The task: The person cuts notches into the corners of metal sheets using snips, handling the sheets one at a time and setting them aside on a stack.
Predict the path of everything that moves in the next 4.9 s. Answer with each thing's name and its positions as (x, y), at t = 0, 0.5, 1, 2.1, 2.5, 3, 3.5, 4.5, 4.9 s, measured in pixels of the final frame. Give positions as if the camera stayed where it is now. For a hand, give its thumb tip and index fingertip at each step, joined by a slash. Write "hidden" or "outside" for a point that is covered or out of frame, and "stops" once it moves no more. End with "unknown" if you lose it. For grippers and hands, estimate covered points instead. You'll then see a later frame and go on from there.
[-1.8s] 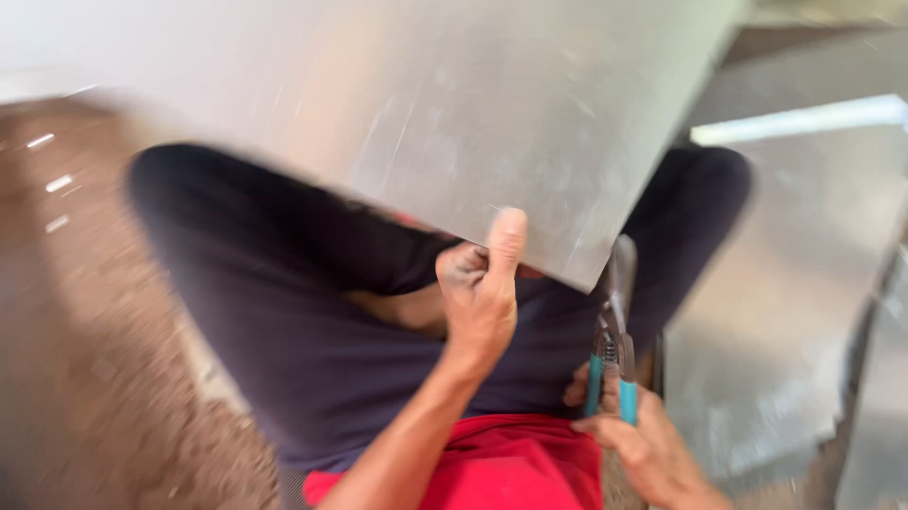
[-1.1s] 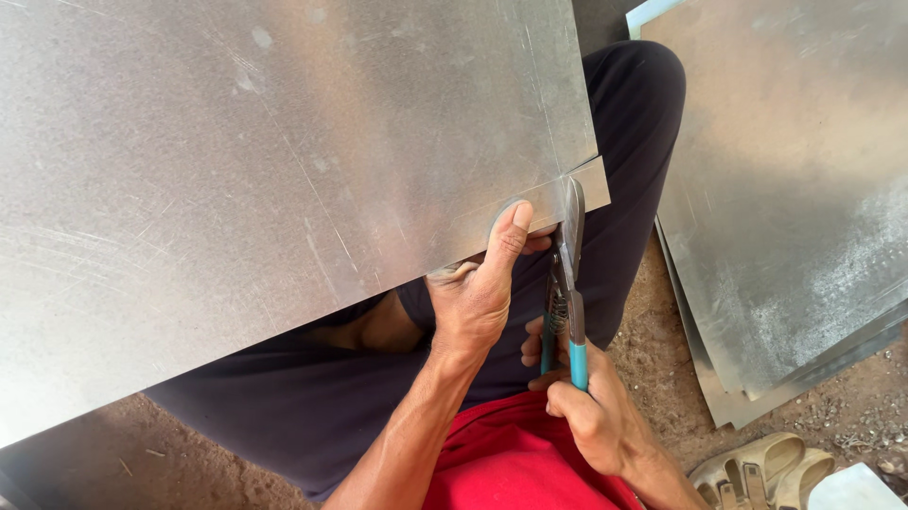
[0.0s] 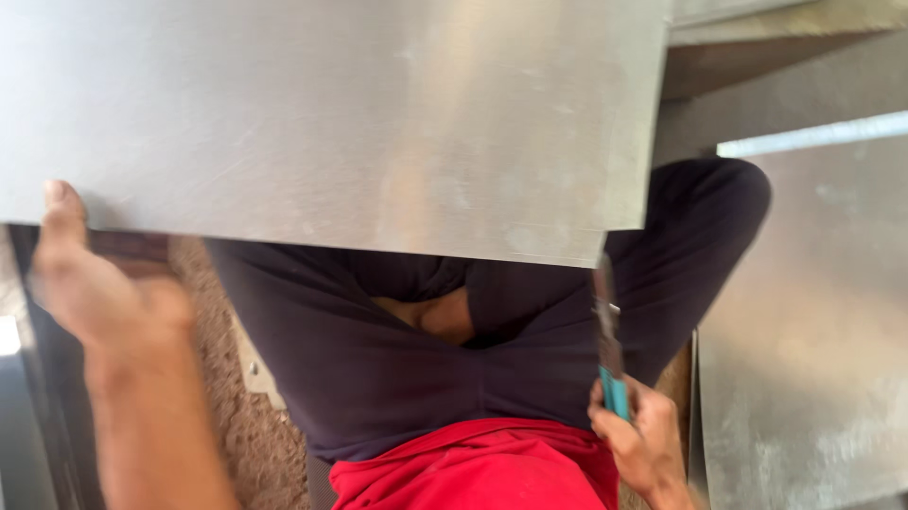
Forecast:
tin snips with teal handles: (609, 340) (563, 313) (471, 309) (601, 342) (582, 304) (587, 292) (619, 329) (483, 302) (493, 296)
smooth scratched metal sheet: (326, 99) (466, 47) (433, 90) (389, 124) (377, 130) (373, 137) (318, 127) (498, 89) (490, 91)
left hand: (161, 191)/(174, 188) (386, 200)/(400, 206) (365, 253)/(373, 245) (456, 220)/(469, 256) (564, 220)/(567, 212) (563, 214)/(564, 206) (577, 222)/(568, 218) (397, 234)/(403, 225) (394, 236)/(400, 230)
right hand: (602, 406)/(597, 401) (572, 406)/(552, 381) (476, 407)/(456, 364) (599, 410)/(574, 378) (559, 382)/(541, 336) (559, 368)/(549, 357) (604, 386)/(600, 377) (493, 400)/(464, 355) (507, 381)/(493, 371)

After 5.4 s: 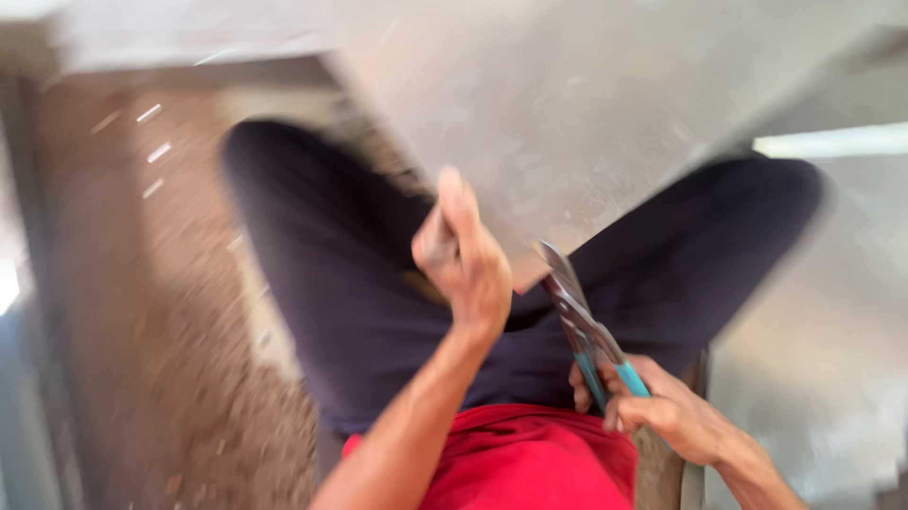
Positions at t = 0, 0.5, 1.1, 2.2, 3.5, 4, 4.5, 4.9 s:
tin snips with teal handles: (585, 329) (627, 318) (630, 305) (658, 345) (571, 343) (578, 305) (537, 244) (579, 267)
smooth scratched metal sheet: (596, 85) (551, 60) (593, 68) outside (730, 293) stops
left hand: (458, 169)/(474, 223) (642, 219)/(638, 214) (638, 223)/(637, 214) (141, 186)/(167, 169) (489, 10)/outside (269, 106)/(198, 67) (337, 215)/(348, 207) (388, 234)/(398, 222)
right hand: (612, 407)/(574, 376) (601, 393)/(578, 339) (604, 379)/(587, 356) (579, 251)/(565, 262) (611, 376)/(632, 348) (602, 377)/(622, 354) (550, 327)/(532, 308) (582, 347)/(562, 325)

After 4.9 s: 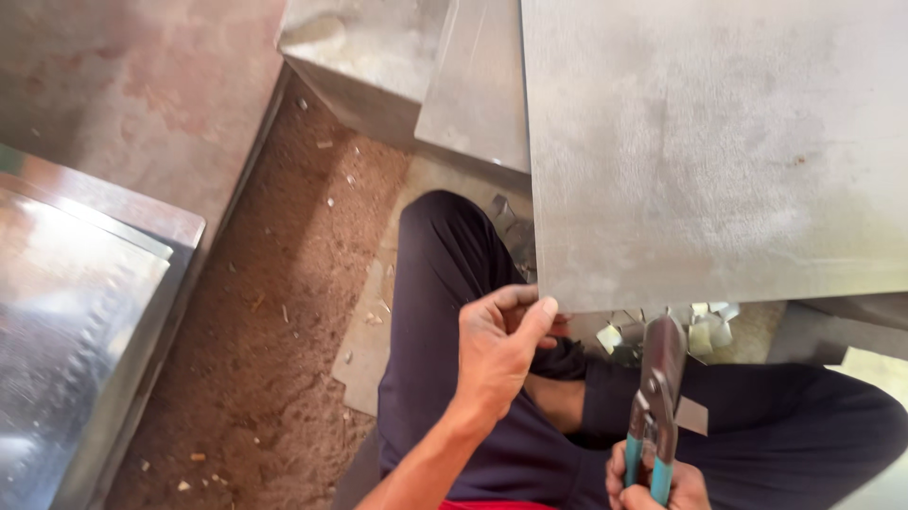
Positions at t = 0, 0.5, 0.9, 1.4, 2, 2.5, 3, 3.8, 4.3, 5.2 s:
tin snips with teal handles: (655, 411) (601, 409) (606, 389) (616, 401) (664, 474) (682, 455) (707, 457) (637, 454) (619, 397) (685, 475)
speckled metal sheet: (724, 142) (735, 174) (723, 212) (726, 237) (550, 183) (550, 214) (565, 199) (774, 244) (761, 255) (607, 209)
left hand: (550, 300)/(555, 295) (547, 297)/(553, 292) (560, 303)/(564, 295) (586, 262)/(576, 281) (698, 350)/(695, 352) (710, 374)/(707, 368) (738, 349)/(711, 332) (568, 288)/(575, 293) (595, 311)/(595, 306) (662, 310)/(646, 344)
right hand: (627, 488)/(614, 457) (609, 491)/(572, 446) (608, 489)/(576, 424) (612, 480)/(609, 476) outside/(605, 487) outside/(624, 472) outside outside/(599, 500) (606, 495)/(581, 444) outside/(633, 496)

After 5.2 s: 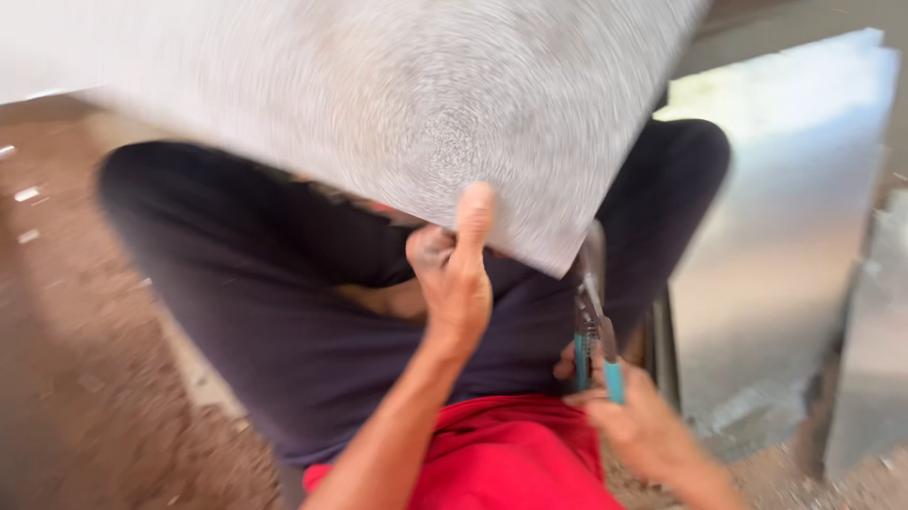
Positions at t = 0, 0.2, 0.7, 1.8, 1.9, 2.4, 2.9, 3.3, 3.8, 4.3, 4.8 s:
tin snips with teal handles: (593, 323) (596, 317) (599, 275) (627, 281) (649, 287) (494, 304) (415, 278) (426, 274) (581, 303) (589, 279) (589, 273)
speckled metal sheet: (397, 78) (374, 90) (403, 110) (319, 72) (314, 69) (390, 34) (328, 70) (350, 70) (269, 89) (366, 126) (368, 121)
left hand: (482, 190)/(486, 235) (571, 191)/(573, 186) (596, 186)/(596, 176) outside/(35, 178) outside/(14, 200) (286, 248)/(302, 234) (270, 257)/(281, 242) (242, 197)/(253, 204) (456, 209)/(460, 231) (568, 201)/(568, 193) (570, 200)/(567, 187)
right hand: (594, 407)/(559, 362) (575, 398)/(551, 339) (572, 363)/(554, 314) (609, 351)/(605, 344) (621, 356)/(611, 344) (522, 402)/(483, 359) (448, 381)/(418, 340) (452, 363)/(449, 362) (581, 396)/(549, 346) (579, 366)/(554, 318) (580, 340)/(573, 333)

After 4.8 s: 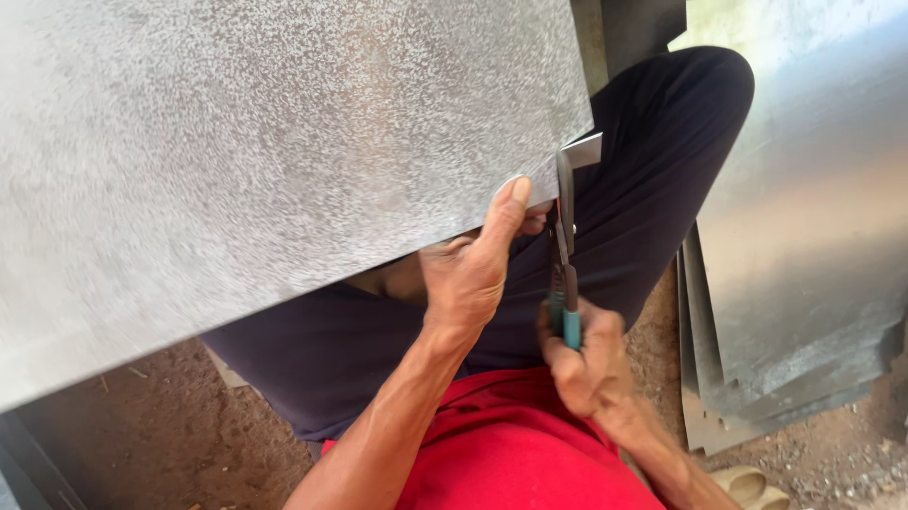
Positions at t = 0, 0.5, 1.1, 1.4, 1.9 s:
tin snips with teal handles: (565, 262) (615, 246) (628, 255) (565, 259) (480, 218)
speckled metal sheet: (277, 135) (213, 132) (202, 85) outside hidden
left hand: (516, 191)/(515, 176) (559, 180)/(533, 165) outside/(86, 248) (317, 224)/(359, 245) unknown
right hand: (557, 335)/(552, 328) (601, 336)/(587, 325) (598, 332)/(587, 318) (573, 337)/(557, 330) (502, 302)/(482, 292)

